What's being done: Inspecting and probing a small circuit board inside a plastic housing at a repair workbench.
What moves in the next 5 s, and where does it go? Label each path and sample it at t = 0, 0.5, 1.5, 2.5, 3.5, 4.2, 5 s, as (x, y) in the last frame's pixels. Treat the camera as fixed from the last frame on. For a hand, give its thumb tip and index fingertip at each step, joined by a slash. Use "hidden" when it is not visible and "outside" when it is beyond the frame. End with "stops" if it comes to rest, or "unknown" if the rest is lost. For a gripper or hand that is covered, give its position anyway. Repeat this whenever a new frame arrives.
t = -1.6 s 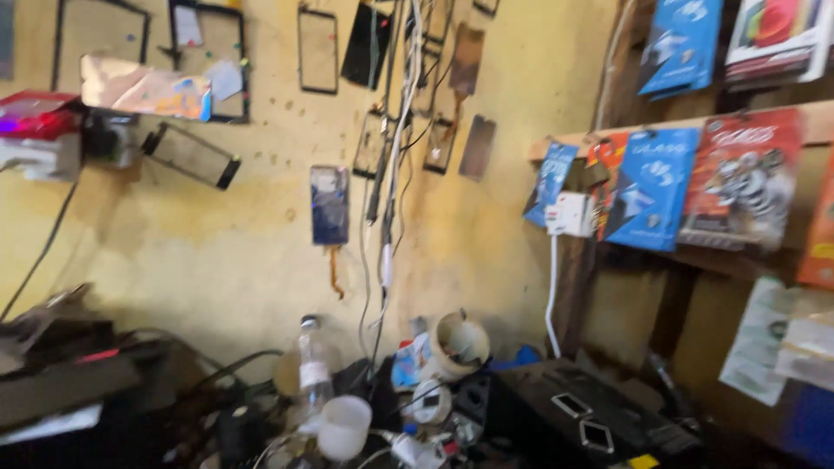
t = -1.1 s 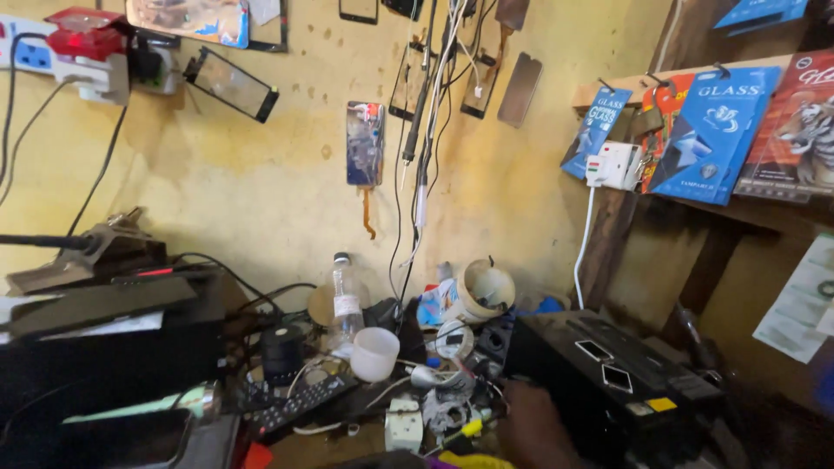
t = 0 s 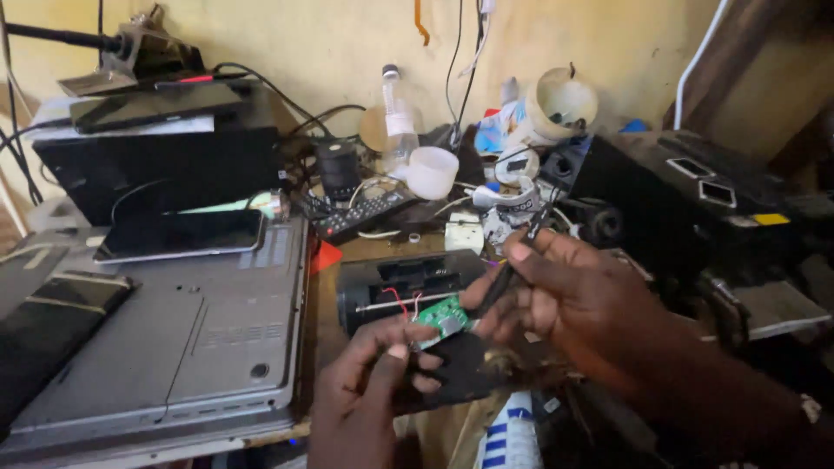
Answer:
small green circuit board: (440, 322) (417, 338) (411, 336) (413, 331) (412, 333) (411, 334) (406, 338)
black tweezers: (512, 264) (477, 296) (466, 297) (472, 289) (467, 291) stops
left hand: (399, 340)/(428, 333) (410, 339)/(422, 355) (389, 333)/(387, 321) (408, 355)/(397, 312) (402, 351)/(396, 311) (398, 343)/(396, 311) (398, 343)/(396, 319)
right hand: (514, 250)/(505, 265) (464, 312)/(455, 300) (449, 316)/(446, 306) stops

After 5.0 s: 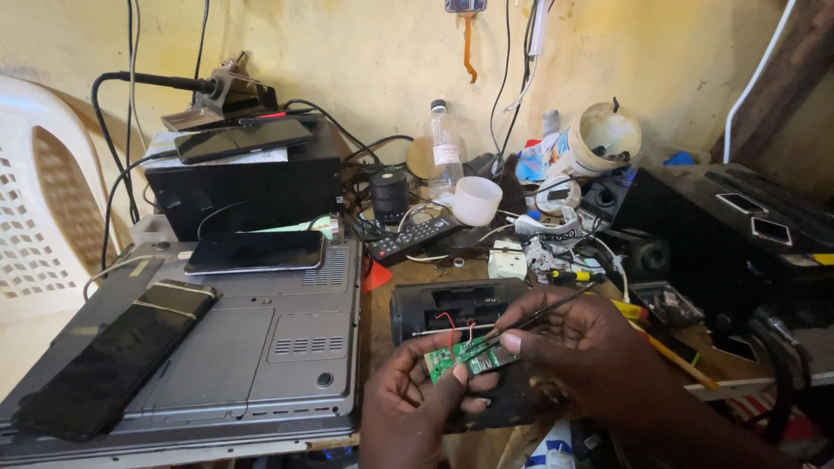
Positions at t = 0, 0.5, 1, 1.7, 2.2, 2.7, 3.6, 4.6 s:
black tweezers: (525, 322) (537, 307) (538, 310) (540, 304) (535, 311) (530, 322) stops
left hand: (463, 362)/(458, 340) (461, 362)/(455, 355) (459, 364)/(456, 354) (473, 365)/(456, 337) (473, 373)/(461, 341) (474, 372)/(462, 336) (476, 374)/(466, 337) (478, 379)/(465, 337)
right hand: (507, 340)/(506, 331) (521, 324)/(518, 312) (514, 330)/(513, 322) (518, 324)/(518, 319) (514, 330)/(515, 325) (510, 345)/(504, 335) (507, 343)/(505, 338) (506, 350)/(503, 345)

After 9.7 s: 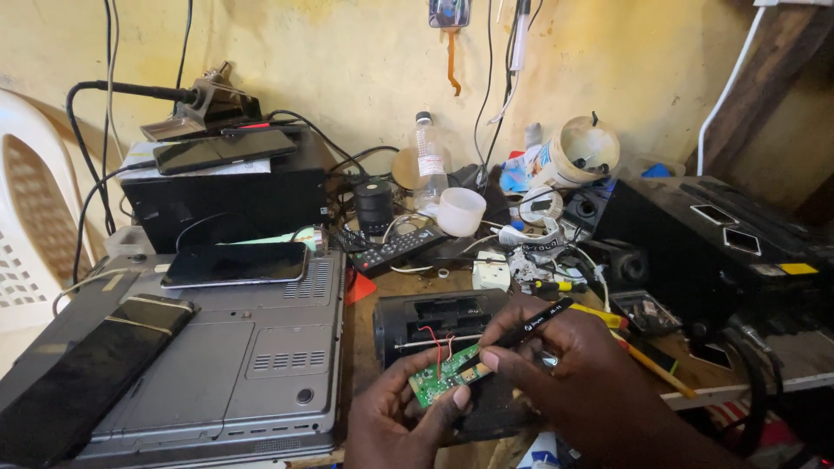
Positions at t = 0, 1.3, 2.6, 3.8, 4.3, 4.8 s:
small green circuit board: (451, 375) (448, 375) (450, 376) (432, 386) stops
black tweezers: (516, 335) (514, 335) (516, 336) (506, 357) stops
left hand: (466, 389)/(453, 353) (461, 389)/(448, 353) (464, 391)/(452, 354) (420, 402)/(438, 366) (429, 398)/(445, 364) (429, 398)/(447, 365)
right hand: (488, 354)/(492, 356) (487, 356)/(489, 353) (489, 359)/(490, 352) (480, 380)/(462, 376) stops

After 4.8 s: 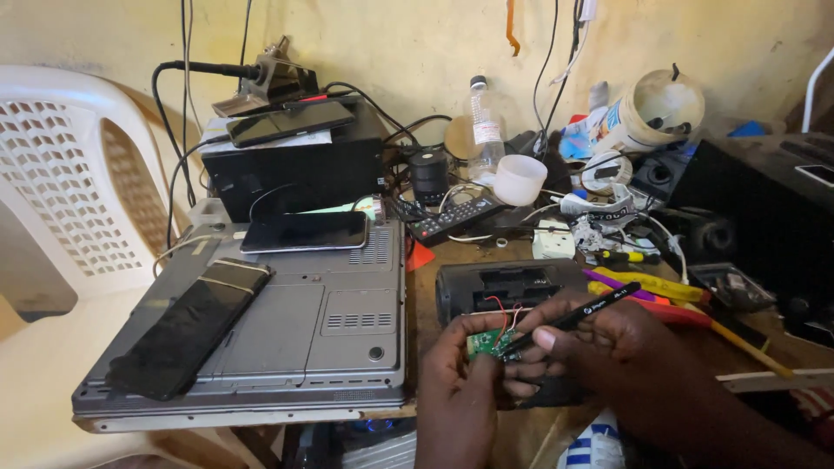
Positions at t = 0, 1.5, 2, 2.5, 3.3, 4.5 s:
left hand: (492, 355)/(510, 324) (497, 355)/(507, 324) (510, 342)/(512, 328) stops

